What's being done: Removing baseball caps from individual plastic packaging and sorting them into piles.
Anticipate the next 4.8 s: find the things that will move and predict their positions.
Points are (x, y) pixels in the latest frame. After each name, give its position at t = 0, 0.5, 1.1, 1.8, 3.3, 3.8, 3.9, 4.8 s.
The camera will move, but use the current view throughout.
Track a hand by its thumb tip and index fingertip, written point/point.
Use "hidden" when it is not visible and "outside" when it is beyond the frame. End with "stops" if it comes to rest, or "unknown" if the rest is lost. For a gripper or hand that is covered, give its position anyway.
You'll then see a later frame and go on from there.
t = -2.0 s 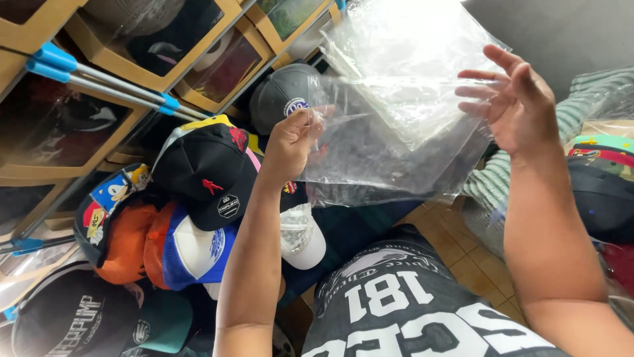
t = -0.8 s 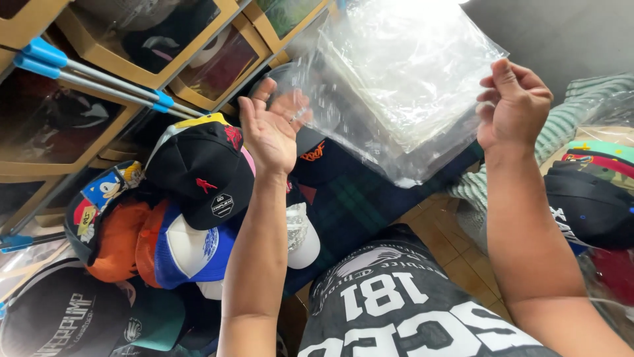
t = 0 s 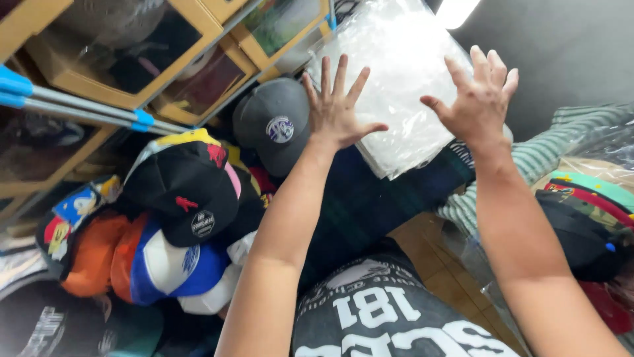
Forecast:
clear plastic bag: hidden hidden outside outside outside outside outside (141, 356)
left hand: (389, 128)/(368, 67) (330, 192)/(317, 168) outside outside outside outside outside outside
right hand: (422, 98)/(450, 59) (339, 163)/(341, 164) (212, 346)/(213, 343) outside outside outside outside outside

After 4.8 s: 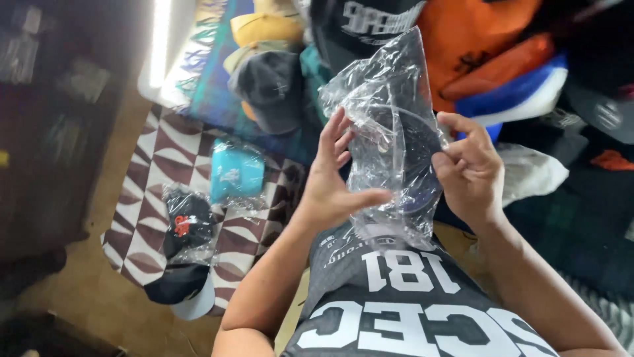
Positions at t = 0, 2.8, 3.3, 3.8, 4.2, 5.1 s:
clear plastic bag: (386, 139) hidden hidden (631, 215) (593, 176) (530, 75)
blue cap with red and blue lettering: (401, 159) (266, 32) stops
left hand: (377, 186)/(334, 108) (439, 160)/(443, 113) (613, 166)/outside outside outside (445, 143)/(433, 132)

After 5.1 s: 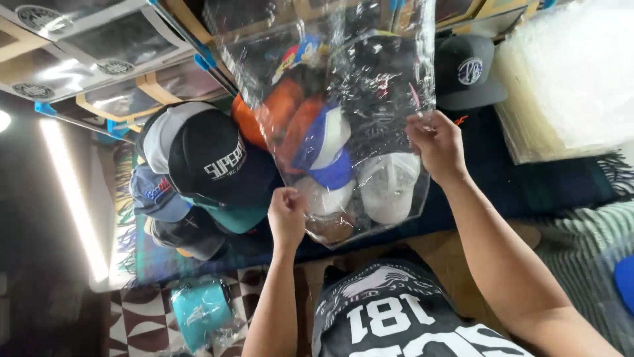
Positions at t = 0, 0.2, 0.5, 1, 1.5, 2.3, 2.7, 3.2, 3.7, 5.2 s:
clear plastic bag: (337, 114) (330, 134) (347, 148) (357, 136) (341, 132) (364, 160) (360, 175) (374, 152) (391, 163) (600, 90)
left hand: (305, 193)/(293, 191) (297, 188)/(238, 164) (260, 85)/(246, 70) (225, 66)/(223, 75) (199, 93)/(205, 103) (242, 175)/(230, 159) (273, 195)/(277, 175) (265, 200)/(241, 138) (310, 170)/(310, 186) outside
right hand: (406, 129)/(408, 123) (382, 161)/(405, 165) (407, 187)/(394, 170) (506, 150)/(519, 142) (437, 175)/(429, 150) (463, 194)/(466, 184) (404, 186)/(459, 131) (436, 178)/(438, 170) (483, 208)/(463, 202) outside

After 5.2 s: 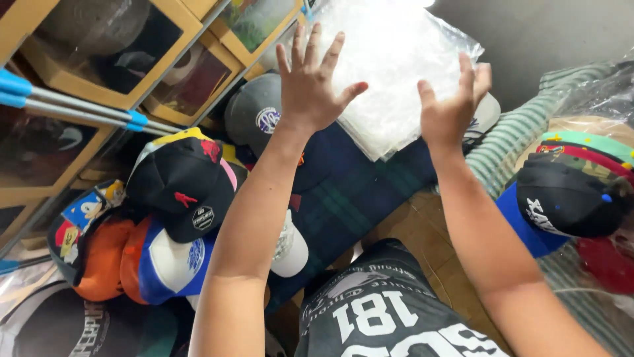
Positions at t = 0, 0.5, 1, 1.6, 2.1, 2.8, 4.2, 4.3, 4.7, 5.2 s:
clear plastic bag: (396, 69) (380, 64) (383, 78) (395, 83) stops
left hand: (368, 84)/(344, 32) (379, 72)/(382, 2) (375, 90)/(375, 30) (375, 86)/(379, 26) (385, 48)/outside (286, 288)/(284, 290) outside outside outside outside
right hand: (424, 81)/(460, 54) (376, 99)/(387, 47) (371, 107)/(380, 61) (363, 126)/(378, 82) (363, 132)/(372, 91) (284, 242)/(284, 239) outside outside outside outside

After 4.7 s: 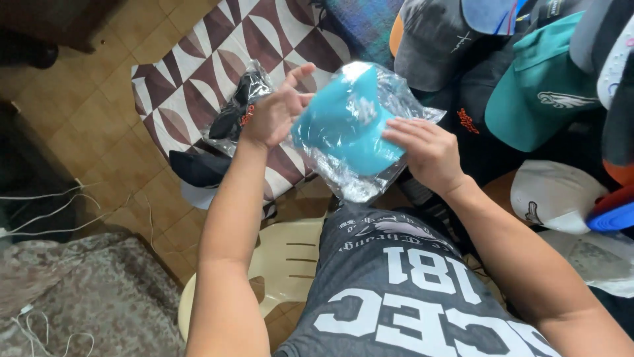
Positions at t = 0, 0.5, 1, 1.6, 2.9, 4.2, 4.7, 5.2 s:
turquoise baseball cap: (352, 119) (485, 125) outside outside hidden outside outside outside
clear plastic bag: (357, 131) (477, 130) outside outside hidden outside outside outside
left hand: (291, 97)/(311, 68) (424, 155)/(423, 112) (462, 175)/(463, 161) outside outside outside outside outside
right hand: (406, 139)/(383, 133) (483, 141)/(479, 151) (633, 208)/(631, 217) outside unknown

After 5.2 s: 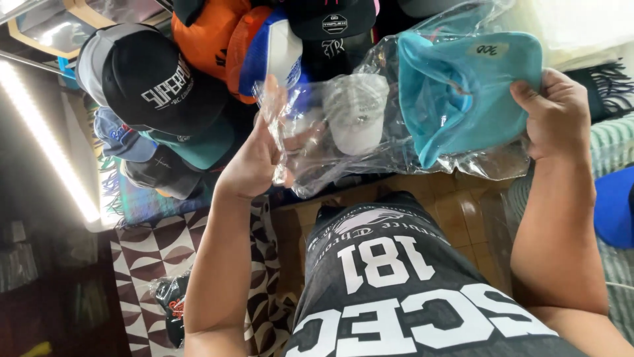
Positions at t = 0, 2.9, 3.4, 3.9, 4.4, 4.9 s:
turquoise baseball cap: (466, 91) (120, 142) stops
clear plastic bag: (396, 109) hidden hidden (450, 96) (441, 63) (426, 33)
left hand: (294, 177)/(270, 80) (78, 110)/(68, 102) (274, 114)/(214, 16) (347, 78)/(340, 53) (376, 46)/(359, 2) (329, 67)/(310, 45)

